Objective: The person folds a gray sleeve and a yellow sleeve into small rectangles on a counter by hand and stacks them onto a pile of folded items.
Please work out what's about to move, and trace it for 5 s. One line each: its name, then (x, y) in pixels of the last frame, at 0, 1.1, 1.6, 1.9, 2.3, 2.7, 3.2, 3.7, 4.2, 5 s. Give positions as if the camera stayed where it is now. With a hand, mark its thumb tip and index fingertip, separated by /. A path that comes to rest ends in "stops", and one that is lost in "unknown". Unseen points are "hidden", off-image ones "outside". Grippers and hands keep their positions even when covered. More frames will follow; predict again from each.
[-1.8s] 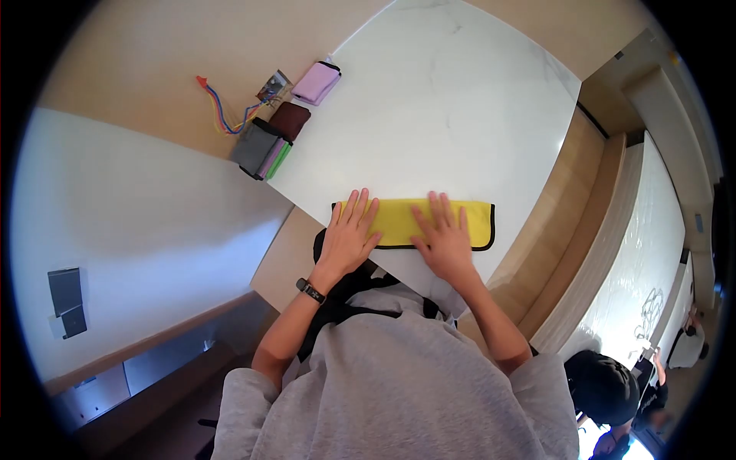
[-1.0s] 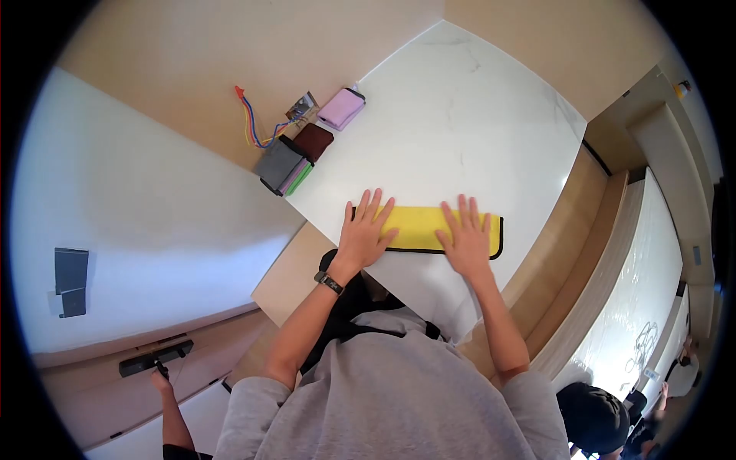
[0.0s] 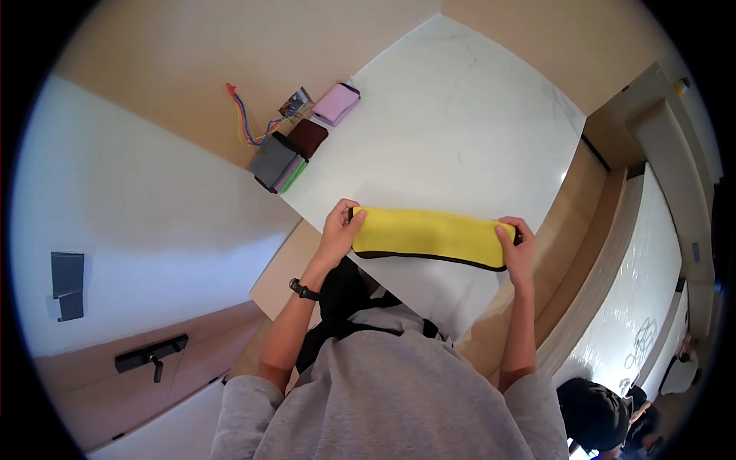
yellow cloth sleeve with black trim: (435, 235) (429, 227) (433, 226) (434, 226) (430, 224) (430, 222) (419, 227) (415, 230) (405, 228) (399, 229)
left hand: (365, 212)/(361, 211) (380, 249)/(384, 240) (377, 251)/(384, 239) (411, 239)/(415, 209) (406, 238)/(409, 207) (411, 231)/(411, 198) unknown
right hand: (497, 228)/(499, 222) (435, 249)/(434, 232) (472, 234)/(478, 208) (473, 232)/(477, 209) (470, 227)/(477, 204) (467, 225)/(473, 200) (486, 219)/(493, 209) (476, 230)/(483, 223) (452, 230)/(454, 216) (443, 217)/(445, 219)

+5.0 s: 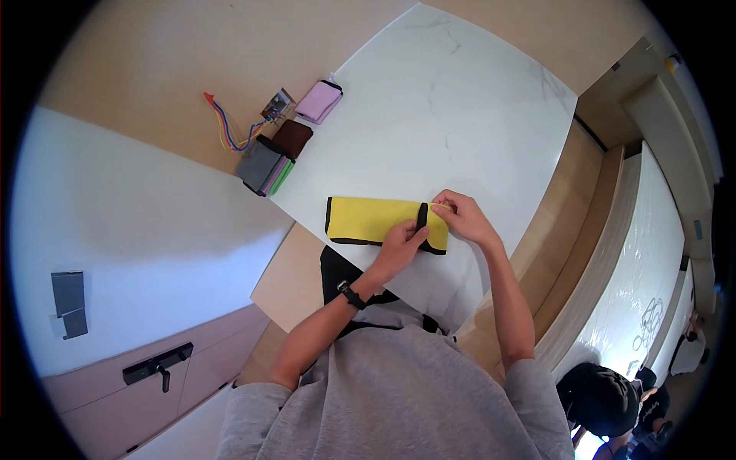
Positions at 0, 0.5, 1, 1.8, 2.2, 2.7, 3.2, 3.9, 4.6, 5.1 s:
yellow cloth sleeve with black trim: (389, 223) (388, 222) (390, 222) (405, 161) (429, 227) (430, 253) (430, 255) (466, 161) (442, 246) (444, 248)
left hand: (425, 226)/(430, 233) (420, 224)/(432, 230) (431, 232)/(441, 233) (404, 137)/(398, 130) (425, 294)/(433, 276) (424, 299)/(419, 293) (423, 298)/(420, 290) (455, 158)/(446, 147) (423, 296)/(420, 290) (426, 292)/(422, 278)
right hand: (434, 208)/(436, 210) (437, 228)/(446, 217) (448, 240)/(451, 231) (445, 153)/(444, 141) (464, 285)/(462, 268) (447, 295)/(449, 293) (450, 288)/(453, 292) (508, 147)/(501, 144) (455, 289)/(457, 292) (461, 280)/(465, 278)

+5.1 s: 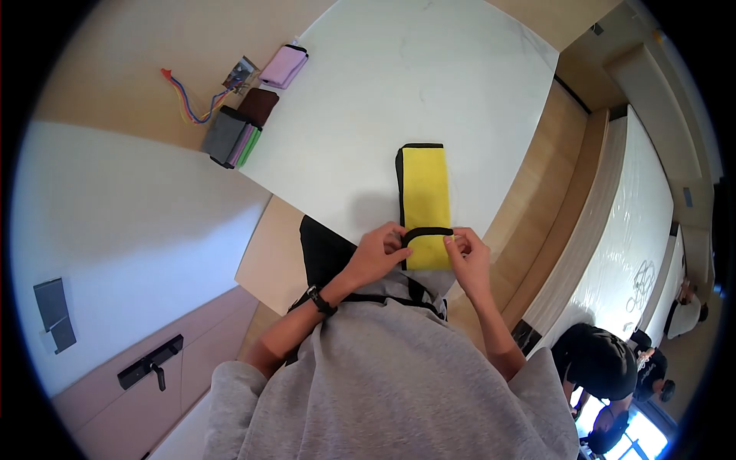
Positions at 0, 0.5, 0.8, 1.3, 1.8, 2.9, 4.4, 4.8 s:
yellow cloth sleeve with black trim: (425, 205) (425, 206) (425, 206) (425, 202) (425, 201) (428, 221) stops
left hand: (410, 253)/(403, 238) (410, 257)/(397, 240) (412, 252)/(405, 231) (421, 255)/(425, 220) (414, 246)/(422, 217) (403, 200)/(413, 187) (407, 262)/(420, 239) (405, 273)/(425, 244)
right hand: (446, 238)/(450, 235) (444, 240)/(449, 235) (445, 237)/(453, 225) (431, 249)/(437, 223) (422, 246)/(429, 214) (449, 201)/(446, 193) (452, 272)/(447, 247) (449, 263)/(445, 251)

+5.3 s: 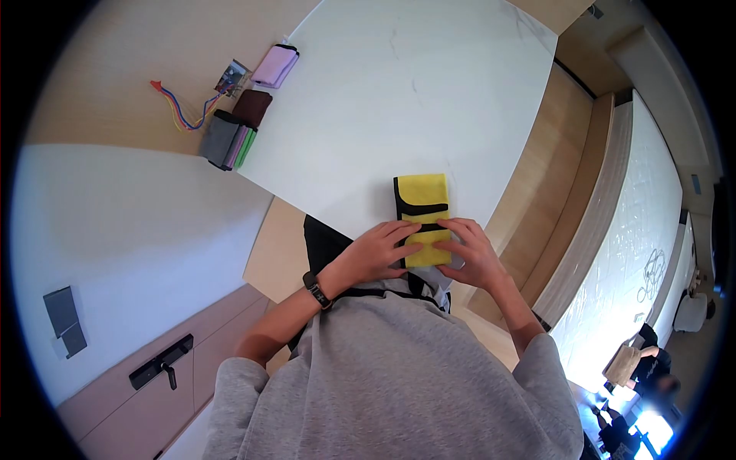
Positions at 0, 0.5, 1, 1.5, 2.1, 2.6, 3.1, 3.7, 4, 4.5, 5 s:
yellow cloth sleeve with black trim: (424, 219) (424, 221) (424, 213) (424, 198) (424, 199) (423, 200) (423, 208) (424, 213) (423, 214) (422, 213) (425, 195)
left hand: (402, 270)/(421, 246) (398, 272)/(417, 253) (407, 250)/(417, 231) (405, 183)/(403, 173) (406, 182)/(400, 175) (406, 184)/(403, 177) (407, 201)/(398, 194) (416, 191)/(414, 183) (419, 185)/(414, 183) (395, 234)/(398, 226) (406, 222)/(405, 217)
right hand: (444, 264)/(438, 245) (452, 262)/(437, 245) (450, 251)/(440, 235) (439, 200)/(443, 183) (447, 191)/(450, 177) (447, 188)/(448, 179) (451, 187)/(453, 181) (452, 207)/(455, 198) (452, 201)/(453, 197) (434, 248)/(437, 237) (440, 225)/(444, 215)

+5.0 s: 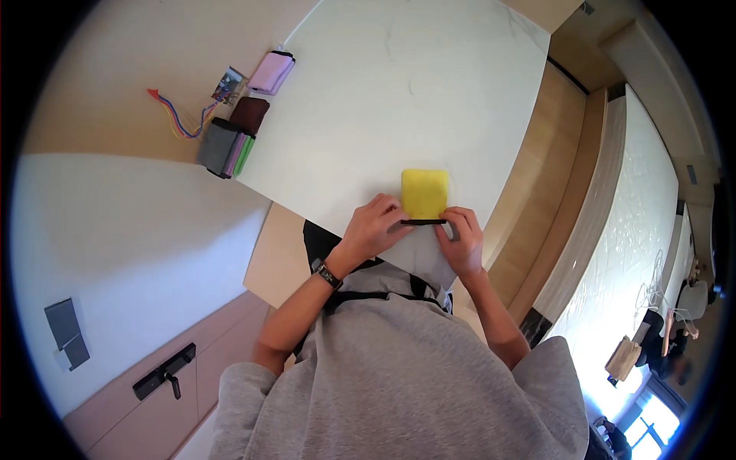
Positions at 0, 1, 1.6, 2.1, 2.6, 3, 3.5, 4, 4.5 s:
yellow cloth sleeve with black trim: (424, 197) (428, 209) (421, 248) (419, 258) (415, 244) (408, 235) (397, 228) (378, 207) (375, 206)
left hand: (406, 224)/(405, 220) (413, 222)/(411, 201) (401, 269)/(393, 237) (401, 281)/(391, 240) (402, 266)/(389, 235) (409, 241)/(391, 208) (365, 197)/(388, 194) (346, 190)/(356, 185) (358, 208)/(364, 199)
right hand: (440, 226)/(444, 215) (425, 217)/(428, 185) (408, 286)/(417, 220) (436, 283)/(420, 220) (439, 260)/(424, 193) (438, 223)/(410, 200) (410, 204)/(395, 199) (375, 233)/(382, 198) (393, 211)/(399, 183)

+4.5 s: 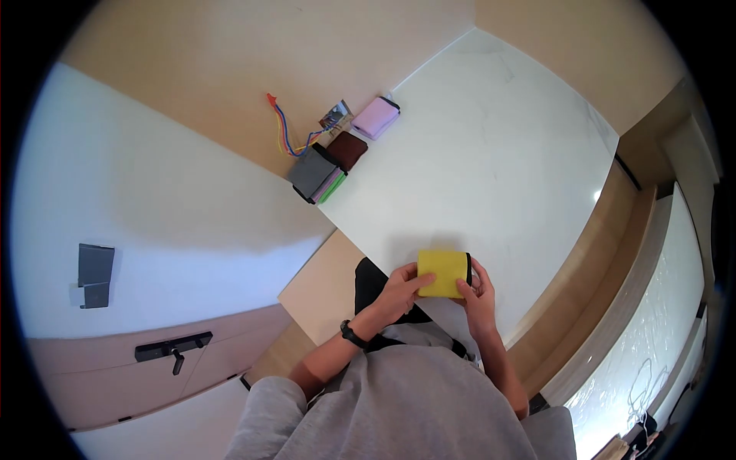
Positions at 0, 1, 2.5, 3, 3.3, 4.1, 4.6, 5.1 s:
yellow cloth sleeve with black trim: (444, 274) (487, 249) (445, 225) (411, 190) (403, 190) (343, 144) stops
left hand: (431, 272)/(436, 265) (360, 219)/(352, 200) (342, 202)/(340, 185) (389, 203)/(387, 197) (382, 194)/(379, 193) (353, 215)/(355, 212) (364, 222)/(367, 220) (368, 225)/(372, 222)
right hand: (458, 282)/(468, 258) (492, 253)/(499, 235) (450, 248)/(454, 223) (417, 208)/(418, 189) (420, 195)/(430, 179) (344, 138)/(344, 132) (346, 149)/(365, 143) (373, 116)/(382, 126)

